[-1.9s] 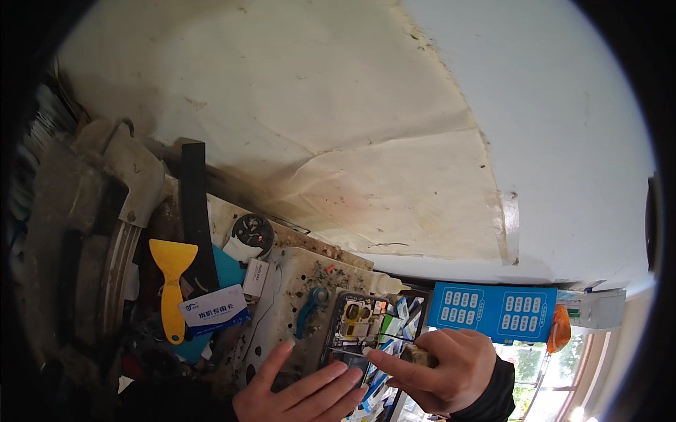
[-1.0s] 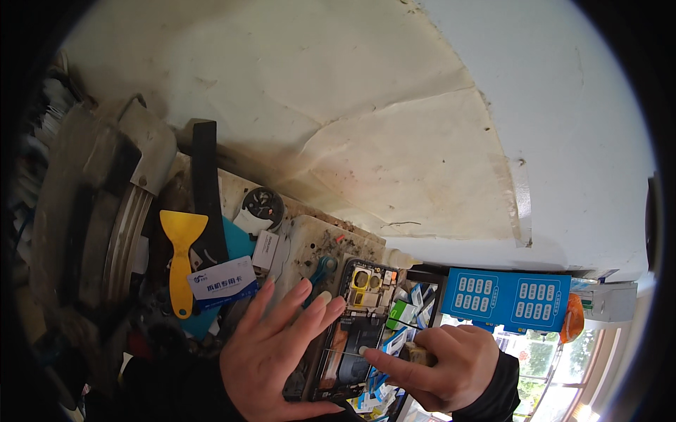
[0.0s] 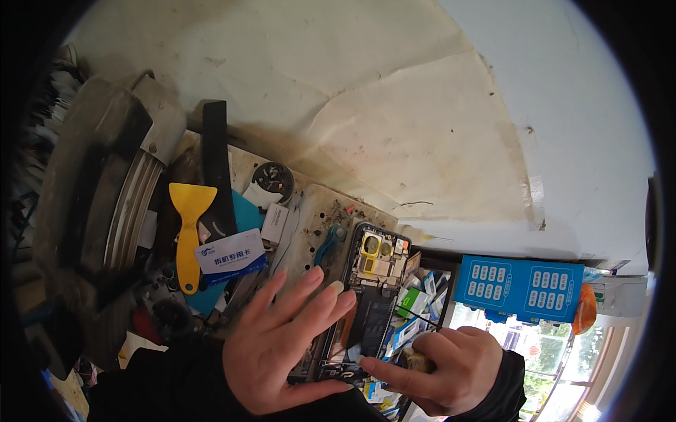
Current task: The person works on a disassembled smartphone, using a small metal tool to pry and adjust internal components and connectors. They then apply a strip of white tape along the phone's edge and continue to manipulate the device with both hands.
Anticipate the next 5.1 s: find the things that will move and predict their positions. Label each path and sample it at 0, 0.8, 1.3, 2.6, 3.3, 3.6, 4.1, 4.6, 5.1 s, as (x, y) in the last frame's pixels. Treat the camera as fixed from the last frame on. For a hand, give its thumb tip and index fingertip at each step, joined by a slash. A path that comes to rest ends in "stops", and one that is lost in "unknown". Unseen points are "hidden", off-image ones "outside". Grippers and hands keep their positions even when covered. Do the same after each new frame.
yellow rotary glue-removal tool with thin metal rod: (416, 362) (401, 376) (388, 421) (398, 336) (379, 393) (368, 421) (368, 418) (369, 414) (369, 411)
left hand: (342, 388)/(328, 284) (342, 389)/(345, 310) outside (255, 360)/(249, 350) outside/(345, 351) outside/(349, 350) unknown
right hand: (404, 377)/(369, 362) (390, 392)/(356, 381) (380, 413)/outside (377, 358)/(386, 327) outside/(367, 389) outside/(365, 386) outside/(369, 386) outside/(367, 382) (357, 417)/(368, 374)

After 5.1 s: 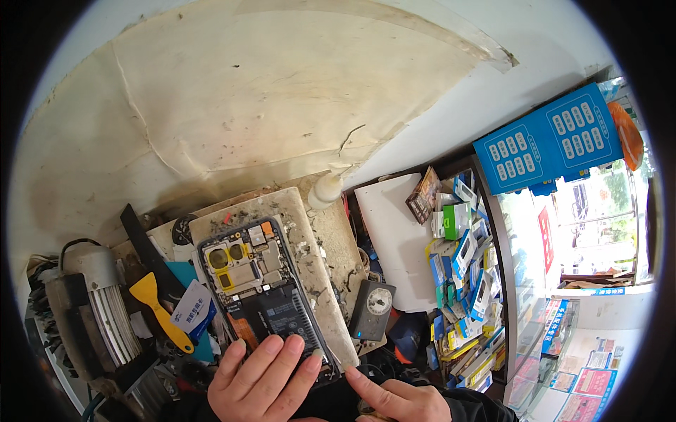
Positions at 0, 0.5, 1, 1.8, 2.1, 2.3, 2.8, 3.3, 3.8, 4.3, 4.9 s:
yellow rotary glue-removal tool with thin metal rod: (370, 409) (368, 402) (367, 395) (366, 384) (370, 384) (369, 380) (367, 370) (370, 369) (372, 363) (370, 364) (372, 358)
right hand: (365, 416)/(349, 371) (364, 408)/(347, 361) (361, 403)/(344, 352) (358, 392)/(340, 337) (357, 385)/(337, 330) (357, 381)/(336, 325) (353, 370)/(331, 311) (356, 369)/(335, 314) (356, 366)/(335, 307) (352, 362)/(331, 304) (352, 360)/(332, 304)

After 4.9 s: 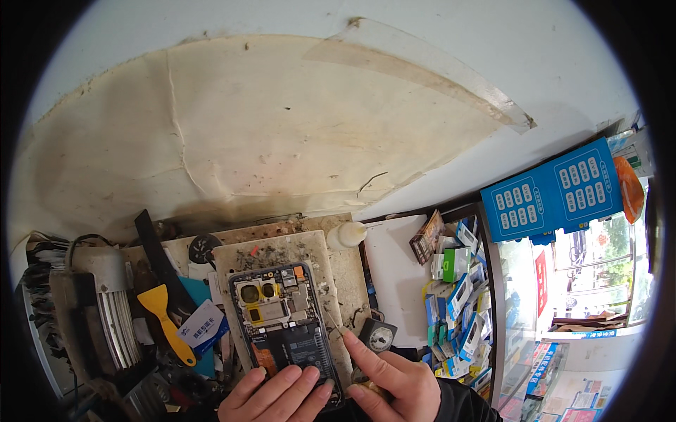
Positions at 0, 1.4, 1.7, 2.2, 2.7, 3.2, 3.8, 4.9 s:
yellow rotary glue-removal tool with thin metal rod: (376, 389) (388, 332) (388, 332) (393, 338) (391, 335) (393, 336) (389, 328) (382, 314)
right hand: (356, 390)/(346, 340) (375, 359)/(349, 323) (376, 361)/(350, 325) (381, 362)/(354, 330) (380, 358)/(354, 325) (380, 359)/(354, 326) (376, 352)/(352, 317) (370, 340)/(346, 294)

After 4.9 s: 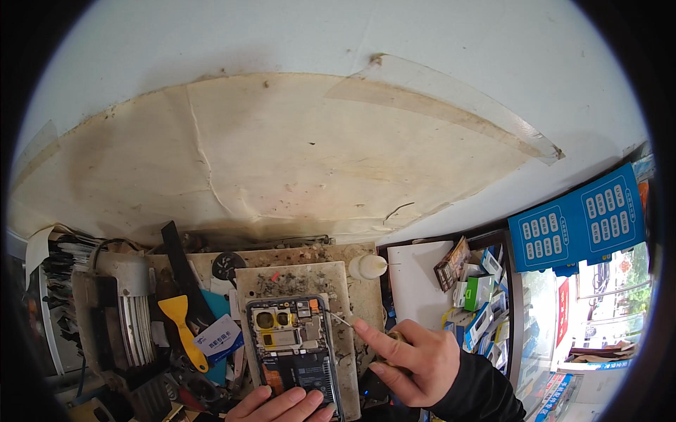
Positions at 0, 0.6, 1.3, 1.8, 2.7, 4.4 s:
yellow rotary glue-removal tool with thin metal rod: (393, 346) (392, 350) (393, 353) (395, 359) (394, 357) (391, 371)
right hand: (379, 369)/(360, 325) (379, 376)/(360, 332) (377, 381)/(358, 337) (378, 381)/(359, 342) (379, 377)/(360, 339) (378, 396)/(360, 352)

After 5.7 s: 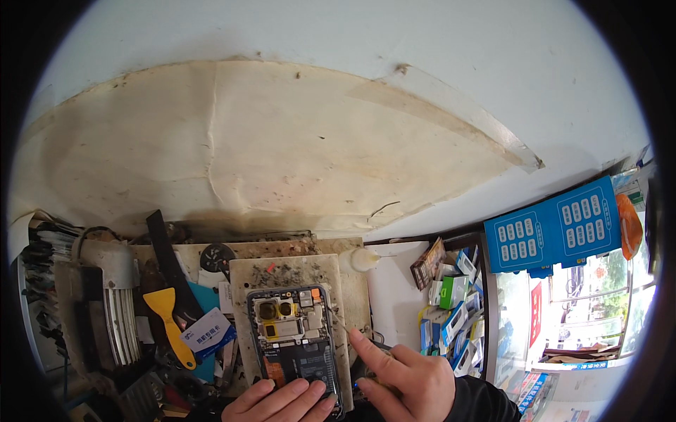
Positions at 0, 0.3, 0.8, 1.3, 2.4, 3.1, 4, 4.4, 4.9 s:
yellow rotary glue-removal tool with thin metal rod: (387, 380) (387, 372) (383, 345) (372, 324) (371, 319) (371, 324) (402, 390) (405, 403) (408, 419)
left hand: outside/(327, 400) outside/(327, 401) outside/(324, 400) outside/(315, 401) outside/(315, 403) outside/(316, 403) outside/(346, 418) outside outside
right hand: (371, 383)/(354, 334) (368, 371)/(353, 323) (368, 361)/(355, 317) (358, 345)/(340, 313) (362, 343)/(341, 315) (361, 347)/(342, 321) (390, 411)/(368, 402) outside (402, 416)/(396, 397)

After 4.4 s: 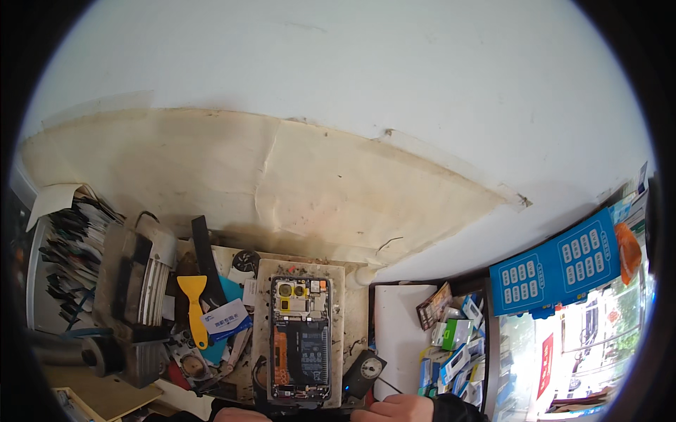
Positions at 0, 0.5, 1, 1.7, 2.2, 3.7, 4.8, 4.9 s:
yellow rotary glue-removal tool with thin metal rod: (386, 393) (388, 407) (394, 340) (369, 319) (364, 324) stops
left hand: outside (249, 416)/(245, 411) (247, 404)/(238, 395) outside outside outside/(302, 353) (331, 420)/(319, 348) (337, 421)/(323, 343)
right hand: outside (385, 414)/(378, 385) (384, 353)/(392, 314) (357, 324)/(372, 297) (383, 363)/(382, 341) (368, 414)/(364, 402) outside/(287, 419) outside/(290, 419)

